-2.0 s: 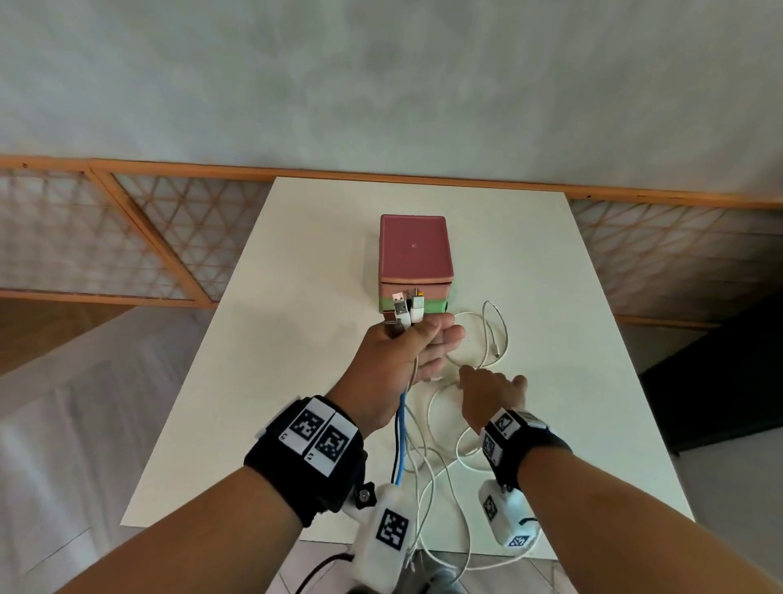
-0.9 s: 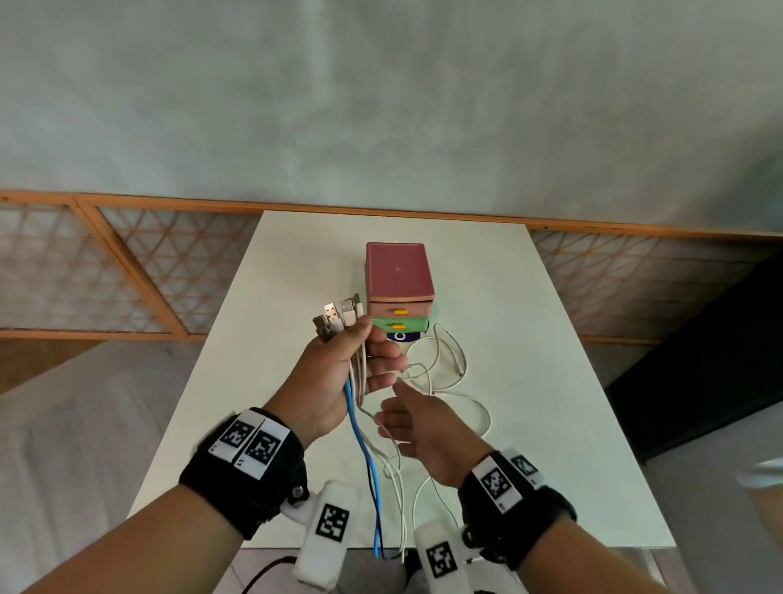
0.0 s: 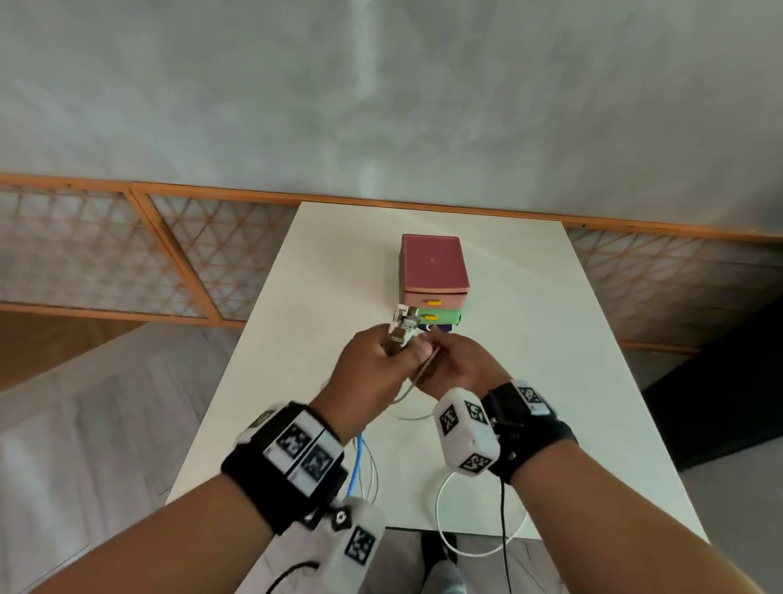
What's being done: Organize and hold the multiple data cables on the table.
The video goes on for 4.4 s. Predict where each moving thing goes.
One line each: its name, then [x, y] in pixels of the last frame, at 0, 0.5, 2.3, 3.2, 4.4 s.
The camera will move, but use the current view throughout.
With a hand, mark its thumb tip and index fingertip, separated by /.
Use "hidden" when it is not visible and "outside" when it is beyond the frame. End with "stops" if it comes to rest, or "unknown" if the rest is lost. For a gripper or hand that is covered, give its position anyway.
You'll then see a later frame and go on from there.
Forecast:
bundle of white, blue and black data cables: [398, 349] [416, 446] [349, 399] [376, 349] [405, 380]
single white data cable: [505, 333] [505, 333] [505, 333] [449, 379] [509, 389]
left hand: [424, 344]/[417, 356] [432, 482]/[409, 472] [375, 367]/[385, 383] [384, 306]/[396, 309] [425, 343]/[442, 352]
right hand: [426, 334]/[418, 342] [468, 318]/[449, 313] [431, 502]/[426, 506] [445, 342]/[440, 344] [419, 396]/[413, 402]

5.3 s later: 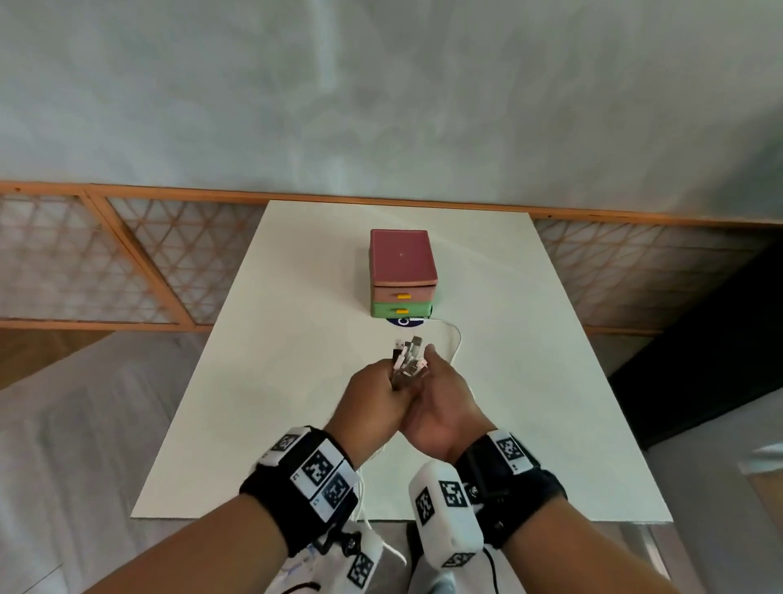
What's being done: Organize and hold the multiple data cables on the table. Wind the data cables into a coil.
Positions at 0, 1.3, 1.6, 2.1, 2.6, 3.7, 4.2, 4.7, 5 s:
bundle of white, blue and black data cables: [406, 367] [344, 430] [339, 402] [383, 370] [376, 364] [362, 338] [366, 341] [347, 374] [373, 419]
single white data cable: [455, 343] [460, 413] hidden hidden hidden hidden hidden hidden hidden
left hand: [419, 376]/[412, 387] [374, 427]/[371, 439] [364, 345]/[379, 363] [409, 320]/[432, 332] [410, 331]/[430, 337] [370, 327]/[384, 331] [387, 313]/[415, 282] [398, 366]/[411, 381] [397, 474]/[401, 476]
right hand: [425, 348]/[386, 353] [454, 344]/[447, 341] [411, 536]/[398, 543] [363, 399]/[378, 369] [374, 394]/[363, 394] [363, 364]/[381, 376] [358, 436]/[364, 447] [346, 461]/[356, 469] [387, 436]/[376, 445]

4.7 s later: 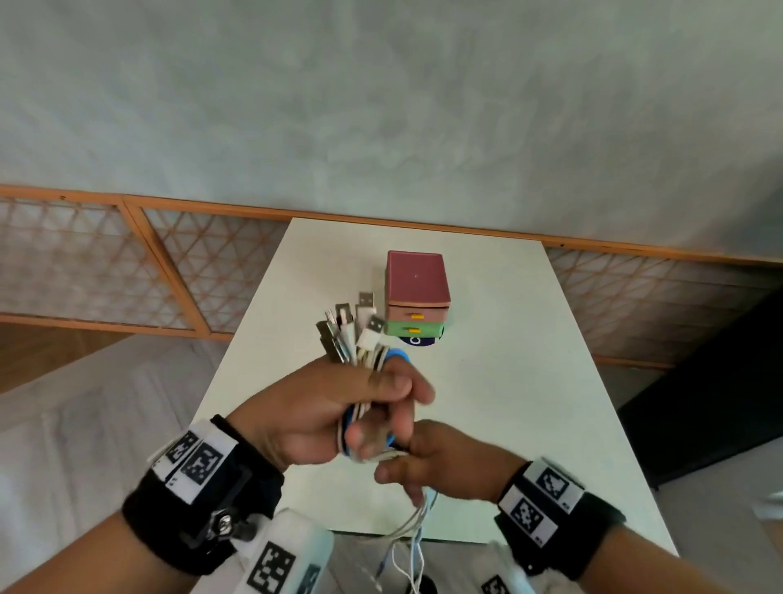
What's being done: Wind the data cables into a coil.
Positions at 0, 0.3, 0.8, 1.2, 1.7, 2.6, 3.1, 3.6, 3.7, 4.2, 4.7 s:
bundle of white, blue and black data cables: [367, 386] [387, 430] [392, 359] [406, 313] [408, 320] [365, 384] [366, 334] [377, 318] [365, 328] [332, 332] [362, 379]
left hand: [416, 381]/[426, 395] [408, 482]/[412, 485] [422, 354]/[427, 378] [424, 287]/[446, 296] [402, 264]/[406, 290] [385, 427]/[353, 430] [398, 323]/[399, 327] [411, 309]/[409, 306] [394, 325]/[394, 326] [345, 311]/[347, 318] [365, 337]/[359, 371]
right hand: [360, 468]/[369, 477] [400, 447]/[389, 455] [423, 355]/[401, 335] [416, 383]/[395, 322] [381, 436]/[382, 393] [387, 390]/[409, 388] [381, 375]/[364, 341] [388, 372]/[406, 299] [413, 353]/[435, 292] [391, 359]/[356, 396] [399, 355]/[348, 377]

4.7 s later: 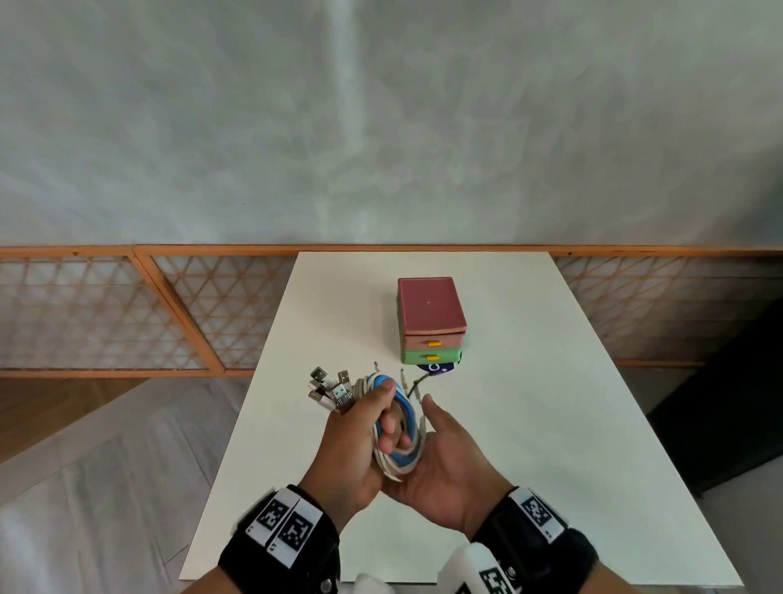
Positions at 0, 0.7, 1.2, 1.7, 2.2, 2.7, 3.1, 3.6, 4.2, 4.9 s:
bundle of white, blue and black data cables: [391, 426] [404, 490] [406, 479] [403, 494] [427, 459] [453, 431] [440, 421] [438, 422] [446, 436] [395, 413]
left hand: [390, 382]/[388, 421] [425, 461]/[435, 481] [431, 473]/[440, 469] [419, 501]/[436, 476] [444, 454]/[448, 433] [463, 404]/[463, 400] [456, 395]/[453, 393] [453, 396]/[451, 390] [463, 405]/[459, 396] [401, 386]/[402, 384]
right hand: [425, 395]/[377, 425] [414, 401]/[399, 459] [400, 422]/[402, 440] [380, 450]/[390, 429] [404, 403]/[405, 402] [434, 369]/[424, 377] [441, 356]/[412, 380] [440, 359]/[420, 374] [440, 383]/[445, 377] [447, 348]/[437, 359]

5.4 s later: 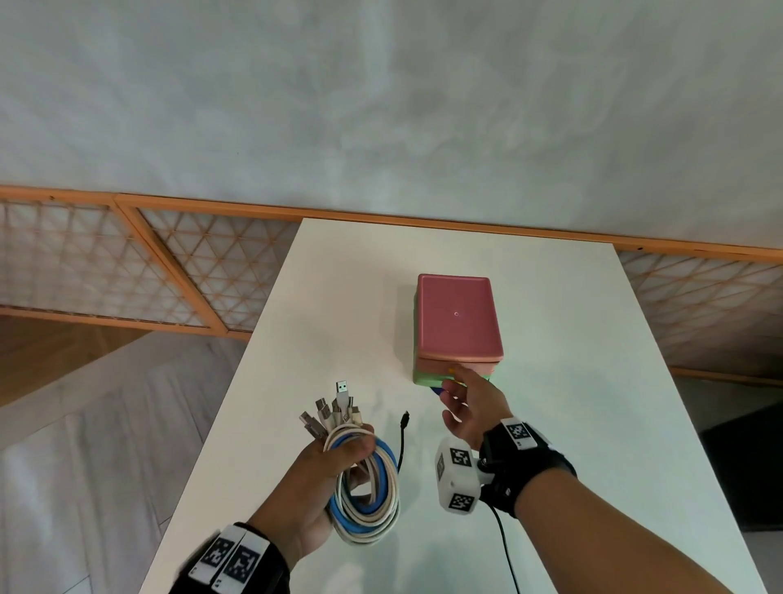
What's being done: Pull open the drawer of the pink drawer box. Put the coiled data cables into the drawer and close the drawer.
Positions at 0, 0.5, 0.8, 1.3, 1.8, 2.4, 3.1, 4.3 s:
bundle of white, blue and black data cables: [362, 481] [383, 474] [396, 483] [431, 482] [470, 495] [479, 470] [472, 425] [473, 419]
pink drawer with yellow handle: [455, 367] [461, 391] [465, 399] [464, 387] stops
left hand: [373, 443]/[375, 433] [396, 436]/[399, 429] [408, 443]/[410, 438] [444, 444]/[444, 442] [479, 453]/[485, 452] [471, 417]/[480, 420] [467, 381]/[485, 395] [462, 374]/[476, 394]
right hand: [448, 370]/[449, 376] [460, 423]/[454, 425] [465, 441]/[459, 446] [488, 464]/[480, 456] [499, 491]/[479, 462] [505, 464]/[488, 437] [485, 412]/[466, 408] [497, 400]/[492, 391]

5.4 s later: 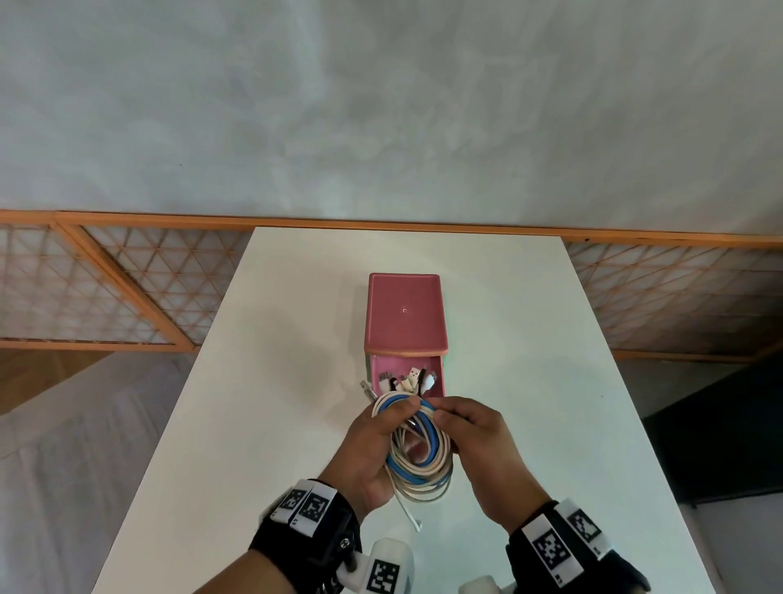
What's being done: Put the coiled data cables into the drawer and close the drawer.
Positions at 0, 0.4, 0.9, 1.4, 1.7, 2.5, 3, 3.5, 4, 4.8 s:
bundle of white, blue and black data cables: [415, 443] [411, 454] [382, 425] [397, 446] [396, 459] [403, 440] [412, 427] [403, 426] [408, 410] [412, 413]
pink drawer with yellow handle: [409, 382] [409, 382] [409, 382] [409, 382] [409, 382] [409, 382] [408, 388] [402, 389] [413, 410] [416, 409]
left hand: [418, 403]/[427, 407] [416, 418]/[423, 409] [381, 391]/[379, 378] [398, 409]/[400, 407] [399, 422]/[409, 424] [403, 408]/[417, 407] [412, 396]/[420, 398] [407, 396]/[416, 403] [416, 379]/[405, 385] [399, 365]/[389, 361]
right hand: [436, 415]/[422, 406] [434, 427]/[412, 427] [460, 450]/[451, 473] [434, 449]/[404, 450] [421, 444]/[395, 451] [419, 419]/[428, 393] [436, 431]/[442, 404] [423, 424]/[412, 412] [434, 400]/[421, 394] [429, 406]/[417, 393]

